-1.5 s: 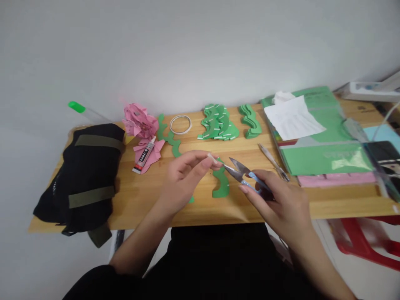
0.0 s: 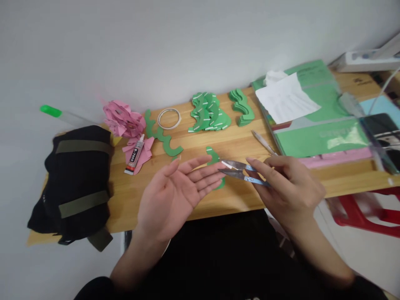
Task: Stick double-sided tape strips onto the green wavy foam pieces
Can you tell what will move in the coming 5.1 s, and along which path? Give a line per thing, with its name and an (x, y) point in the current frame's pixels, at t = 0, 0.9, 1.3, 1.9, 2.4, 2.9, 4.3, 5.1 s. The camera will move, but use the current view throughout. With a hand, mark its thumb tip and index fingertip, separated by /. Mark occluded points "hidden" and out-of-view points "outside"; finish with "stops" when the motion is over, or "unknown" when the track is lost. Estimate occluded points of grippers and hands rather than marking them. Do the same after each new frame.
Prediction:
blue-handled thread snips: (244, 172) (249, 174) (257, 167) (229, 158) (227, 160) (225, 163) (232, 178) (240, 175)
short white tape strip: (227, 165) (233, 168) (218, 160) (217, 167) (217, 167) hidden (216, 167) (216, 167)
short white tape strip: (179, 159) (191, 160) (182, 158) (204, 183) hidden hidden (223, 199) (222, 186)
left hand: (182, 155)/(210, 159) (190, 157)/(227, 167) (182, 156)/(214, 159) (201, 181)/(209, 165) (223, 209)/(220, 177) (224, 204)/(217, 170) (215, 195)/(211, 191) (208, 197)/(209, 193)
right hand: (253, 165)/(248, 159) (259, 164)/(257, 159) (243, 165)/(239, 163) (217, 165)/(222, 170) (219, 166)/(222, 172) (219, 167)/(219, 172) (224, 191)/(224, 197) (225, 184)/(231, 190)

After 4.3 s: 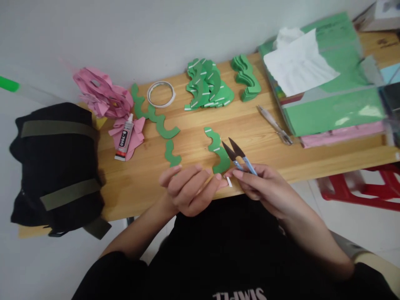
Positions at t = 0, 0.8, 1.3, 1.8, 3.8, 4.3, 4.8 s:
blue-handled thread snips: (239, 158) (246, 156) (232, 161) (231, 161) (235, 45) (214, 60) (195, 96)
green wavy foam piece: (219, 151) (219, 151) (219, 151) (219, 151) (211, 81) (199, 93) (184, 94)
short white tape strip: (229, 182) (226, 168) (217, 172) (217, 172) hidden hidden hidden
left hand: (218, 177)/(214, 173) (210, 181)/(211, 176) (218, 193)/(216, 176) (216, 192)/(215, 175) (166, 148)/(167, 149) (164, 146)/(166, 145) (170, 137)/(172, 137)
right hand: (231, 172)/(229, 180) (230, 165)/(235, 172) (218, 170)/(224, 175) (219, 170)/(221, 174) (218, 66)/(230, 77) (206, 76)/(215, 82) (190, 104)/(196, 115)

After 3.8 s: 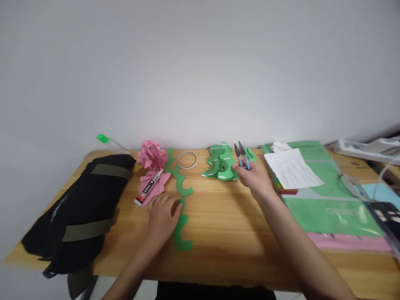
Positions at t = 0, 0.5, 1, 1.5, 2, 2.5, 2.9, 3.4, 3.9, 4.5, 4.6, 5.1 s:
blue-handled thread snips: (242, 157) (229, 155) (212, 173) (185, 165) (204, 167) (205, 183) (204, 193) (205, 212) (222, 222) (240, 239) (238, 238) (236, 243)
double-sided tape roll: (187, 160) (187, 160) (187, 160) (187, 160) (196, 185) (197, 202) (198, 219) (196, 239) (205, 225) (212, 259) (218, 260) (214, 282)
green wavy foam piece: (226, 168) (215, 169) (205, 170) hidden hidden hidden hidden hidden hidden hidden hidden hidden
long white tape strip: hidden hidden hidden hidden hidden hidden hidden (183, 200) (195, 192) (212, 211) (213, 211) (219, 217)
left hand: (179, 204)/(179, 205) (177, 202)/(179, 201) (184, 195)/(186, 194) (180, 196)/(183, 198) (198, 202)/(197, 193) (202, 215)/(202, 204) (200, 214)/(202, 217) (183, 187)/(185, 204) (195, 176)/(202, 196) (215, 186)/(228, 217) (217, 187)/(232, 219) (226, 198)/(245, 217)
right hand: (231, 165)/(239, 170) (222, 161)/(228, 167) (208, 179)/(210, 185) (188, 172)/(186, 170) (196, 171)/(210, 184) (194, 190)/(209, 201) (191, 200)/(207, 211) (206, 208)/(199, 227) (224, 220)/(230, 247) (238, 246)/(234, 243) (237, 247)/(233, 246) (233, 251)/(243, 265)

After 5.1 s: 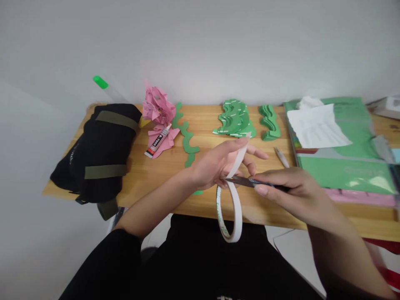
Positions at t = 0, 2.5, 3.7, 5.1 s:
blue-handled thread snips: (253, 183) hidden (317, 174) (301, 175)
double-sided tape roll: (229, 211) (225, 194) (220, 226) (218, 207)
long white tape strip: (239, 158) (250, 144) (243, 150) (238, 146)
left hand: (255, 133)/(268, 160) (263, 120)/(259, 152) (241, 121)/(275, 187) (240, 121)/(263, 165)

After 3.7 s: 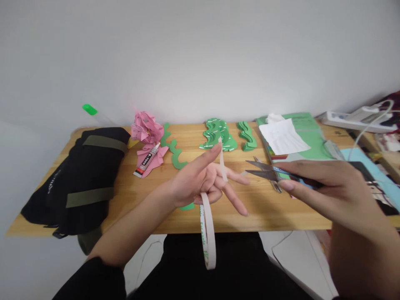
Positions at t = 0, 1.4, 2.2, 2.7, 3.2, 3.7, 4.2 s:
blue-handled thread snips: (278, 175) (269, 177) (256, 165) (252, 171) (251, 169) (245, 179) (244, 162)
double-sided tape roll: (208, 231) (206, 214) (196, 125) (197, 126) (190, 129) stops
long white tape strip: (223, 162) (219, 158) (195, 139) (193, 138) (184, 144) (194, 166) (204, 169)
small white tape square: hidden (238, 182) (234, 161) (229, 167) (228, 164) (224, 168) (233, 169)
left hand: (217, 139)/(253, 191) (216, 138)/(242, 172) (195, 131)/(197, 133) (196, 137)/(199, 138) (183, 134)/(198, 149) (192, 150)/(223, 169) (199, 149)/(229, 167)
right hand: (278, 178)/(268, 172) (265, 180)/(258, 176) (256, 166)/(248, 165) (252, 173)/(244, 170) (252, 173)/(246, 167) (247, 181)/(245, 171) (241, 167)/(234, 171)

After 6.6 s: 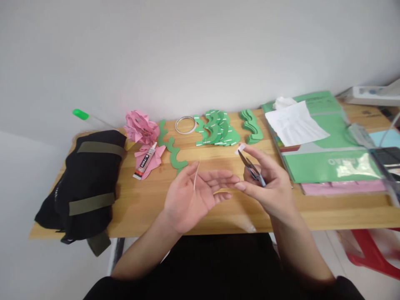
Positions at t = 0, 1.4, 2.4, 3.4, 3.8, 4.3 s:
blue-handled thread snips: (252, 170) (250, 171) (267, 163) (262, 165) (260, 168) (259, 164)
long white tape strip: (196, 177) (209, 189) (211, 192) (215, 190) (219, 193) (215, 189)
small white tape square: (241, 149) (245, 173) (245, 164) (242, 165) stops
left hand: (201, 160)/(230, 175) (220, 175)/(235, 168) (221, 177)/(239, 167) (224, 176)/(235, 166) (227, 180)/(238, 169) (223, 175)/(234, 168)
right hand: (230, 181)/(236, 149) (236, 177)/(237, 156) (242, 166)/(243, 164) (242, 169)/(242, 164) (242, 170)/(241, 166) (243, 168)/(244, 156)

